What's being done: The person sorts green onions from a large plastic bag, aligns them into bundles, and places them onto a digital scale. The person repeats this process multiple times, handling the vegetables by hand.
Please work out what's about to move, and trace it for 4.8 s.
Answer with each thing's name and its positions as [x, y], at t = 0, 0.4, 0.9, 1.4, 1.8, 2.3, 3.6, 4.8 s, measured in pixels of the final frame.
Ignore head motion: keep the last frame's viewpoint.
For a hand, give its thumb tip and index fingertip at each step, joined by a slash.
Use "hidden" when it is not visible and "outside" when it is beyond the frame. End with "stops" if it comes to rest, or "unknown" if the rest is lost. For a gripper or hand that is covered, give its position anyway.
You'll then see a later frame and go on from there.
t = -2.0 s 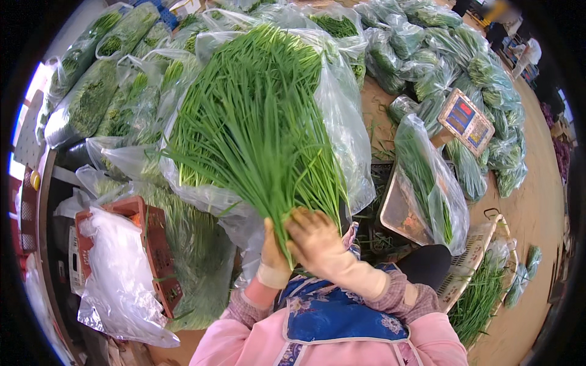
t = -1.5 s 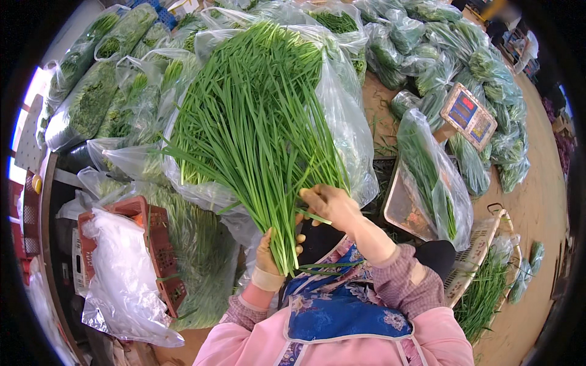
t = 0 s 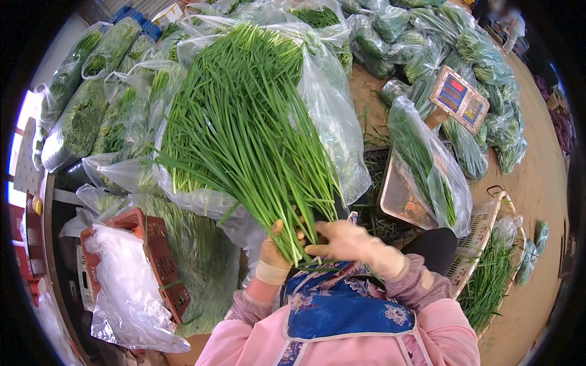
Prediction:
bunch of green onions: [256, 188] [248, 189] [184, 186] [228, 177] [227, 172] [233, 182] [237, 189] [219, 183]
left hand: [275, 222]/[292, 208] [275, 234]/[280, 221] [227, 249]/[231, 220] [285, 215]/[285, 203] [293, 225]/[283, 201] [279, 225]/[285, 210] [270, 227]/[286, 213] [259, 240]/[266, 215]
right hand: [314, 241]/[322, 230] [294, 252]/[290, 235] [368, 249]/[368, 243] [313, 192]/[319, 160] [285, 212]/[272, 186] [295, 212]/[298, 205] [303, 212]/[303, 206] [381, 253]/[385, 246]

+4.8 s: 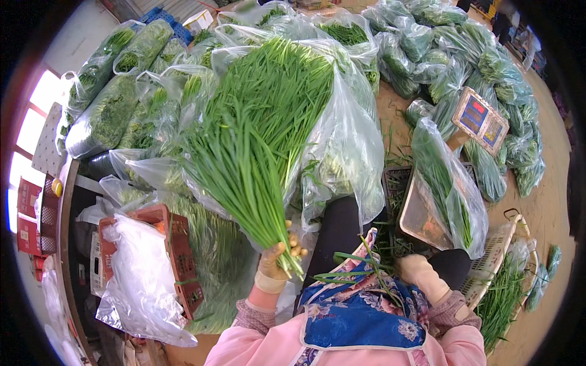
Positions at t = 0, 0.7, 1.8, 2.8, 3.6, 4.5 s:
bunch of green onions: [247, 188] [362, 136] [397, 145] hidden hidden hidden
small clear plastic bag of green onions: [447, 188] [447, 188] [472, 189] [450, 181] stops
left hand: [281, 245]/[289, 223] [387, 254]/[377, 219] [410, 136]/[416, 135] [232, 215]/[222, 209] [223, 173]/[201, 171] [265, 162]/[256, 149]
right hand: [396, 269]/[400, 263] [368, 213]/[375, 194] [439, 200]/[443, 181] [412, 200]/[410, 181] [370, 212]/[364, 195] [281, 188]/[278, 180]

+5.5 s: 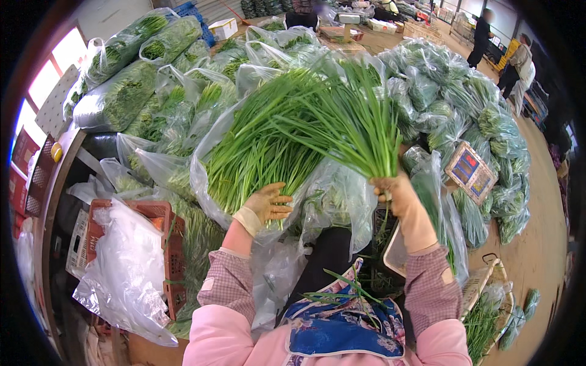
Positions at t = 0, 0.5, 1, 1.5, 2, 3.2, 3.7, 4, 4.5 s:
bunch of green onions: [362, 128] [312, 191] [313, 212] [303, 208] [306, 210] [307, 211] [280, 207] [289, 212] [289, 214]
left hand: [279, 192]/[284, 187] [346, 239]/[350, 230] [321, 249]/[344, 241] [313, 246]/[331, 245] [302, 244]/[326, 234] [307, 248]/[311, 237] [316, 255]/[316, 236] [314, 254]/[321, 245] [321, 256]/[324, 245]
right hand: [376, 180]/[376, 175] [348, 260]/[351, 238] [342, 243]/[348, 245] [369, 270]/[370, 267] [326, 245]/[323, 234] [330, 243]/[336, 232] [311, 264]/[317, 233] [339, 252]/[341, 237] [327, 232]/[334, 228]

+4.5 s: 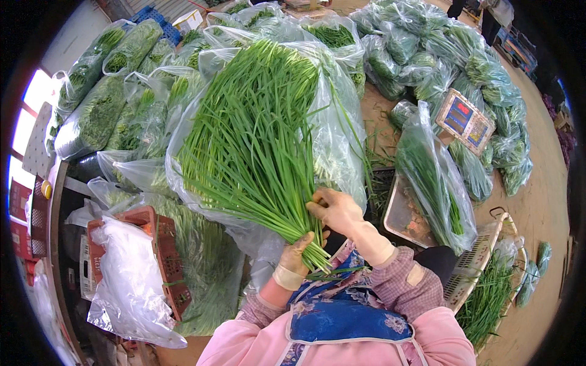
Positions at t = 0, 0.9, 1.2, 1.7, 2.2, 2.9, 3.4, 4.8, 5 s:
bunch of green onions: [270, 192] [277, 187] [278, 184] [266, 178] [390, 169] [418, 191] [433, 211] stops
left hand: [311, 232]/[314, 219] [317, 234]/[313, 224] [310, 233]/[308, 226] [306, 219]/[308, 217] [360, 245]/[354, 203] [417, 201]/[410, 186] [349, 172]/[347, 169] [381, 198]/[370, 191] [399, 168]/[394, 169]
right hand: [313, 205]/[320, 200] [334, 197]/[334, 198] [323, 211]/[328, 207] [373, 257]/[374, 246] [358, 209]/[356, 197] [393, 246]/[391, 234] [423, 270]/[419, 257] [422, 270]/[420, 253] [422, 271]/[418, 258]

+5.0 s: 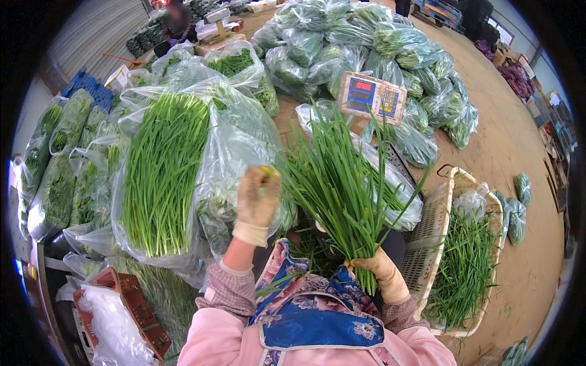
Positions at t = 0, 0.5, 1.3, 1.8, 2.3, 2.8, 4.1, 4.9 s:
bunch of green onions: [346, 197] [326, 204] [324, 207] [412, 181] [346, 171] hidden hidden hidden
bunch of green onions: hidden hidden hidden hidden hidden hidden [184, 172] [206, 207]
small clear plastic bag of green onions: [385, 183] [385, 183] [385, 183] [385, 183] [352, 171] [342, 177] stops
left hand: [279, 175]/[273, 178] [313, 210]/[308, 210] [302, 206]/[294, 196] [287, 161]/[282, 165] [308, 135]/[308, 135] [159, 216]/[137, 216] [156, 200]/[189, 205] [226, 238]/[228, 228]
right hand: [353, 262]/[348, 250] [341, 267]/[335, 254] [365, 256]/[367, 234] [404, 235]/[407, 221] [384, 194]/[386, 183] [368, 187]/[369, 170] [208, 207]/[208, 204] [237, 232]/[238, 231]

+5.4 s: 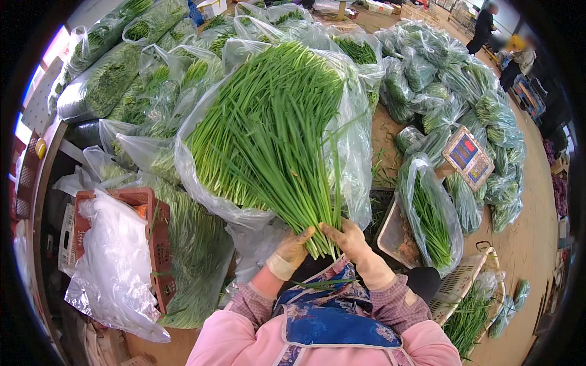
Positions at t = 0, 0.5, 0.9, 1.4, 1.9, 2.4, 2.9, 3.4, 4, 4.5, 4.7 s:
bunch of green onions: [298, 183] [297, 186] [288, 185] [296, 179] [297, 186] [326, 183] [317, 184] [302, 183] [305, 185] [313, 186] [312, 188]
left hand: [312, 228]/[316, 211] [310, 230]/[323, 217] [306, 229]/[321, 218] [302, 231]/[318, 228] [309, 225]/[313, 219] [286, 224]/[296, 217] [328, 240]/[322, 216] [311, 226]/[323, 219] [331, 238]/[323, 223] [321, 234]/[328, 224] [316, 234]/[326, 228]
right hand: [327, 226]/[325, 219] [330, 221]/[328, 211] [304, 203]/[307, 187] [278, 258]/[273, 252] [358, 285]/[356, 267] [328, 212]/[322, 205] [329, 234]/[322, 208] [323, 224]/[329, 224] [350, 267]/[357, 239] [339, 224]/[339, 217] [346, 220]/[351, 228]

